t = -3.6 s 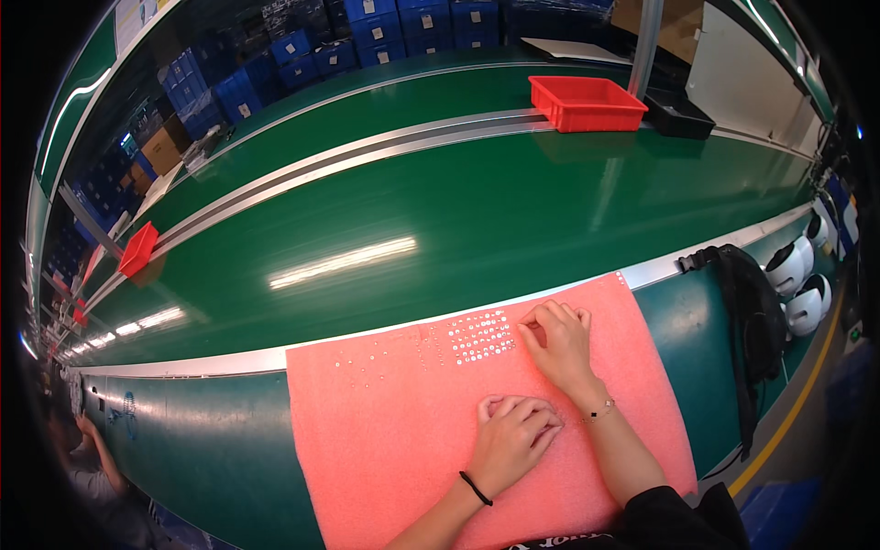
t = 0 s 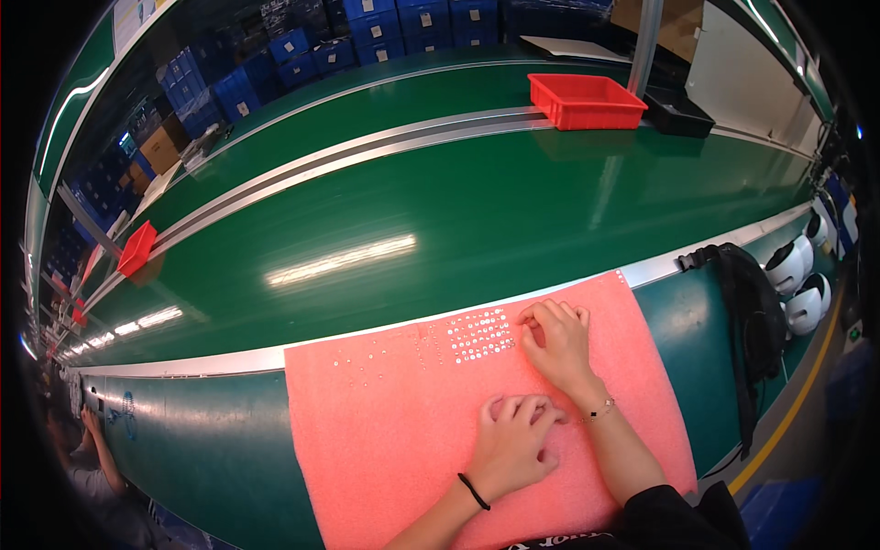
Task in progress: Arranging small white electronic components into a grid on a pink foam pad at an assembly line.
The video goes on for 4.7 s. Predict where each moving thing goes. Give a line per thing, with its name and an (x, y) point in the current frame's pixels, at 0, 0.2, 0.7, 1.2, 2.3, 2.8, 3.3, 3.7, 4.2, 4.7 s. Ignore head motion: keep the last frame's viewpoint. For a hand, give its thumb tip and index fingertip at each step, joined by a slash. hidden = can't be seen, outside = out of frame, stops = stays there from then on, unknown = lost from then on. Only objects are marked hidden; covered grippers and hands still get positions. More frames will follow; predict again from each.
left hand: (550, 450)/(554, 419) (547, 472)/(560, 415) (545, 474)/(565, 415) (546, 473)/(568, 425) (548, 466)/(569, 427) (542, 463)/(571, 431) (541, 467)/(569, 429) (541, 464)/(569, 429) (543, 457)/(567, 428) (543, 453)/(568, 428)

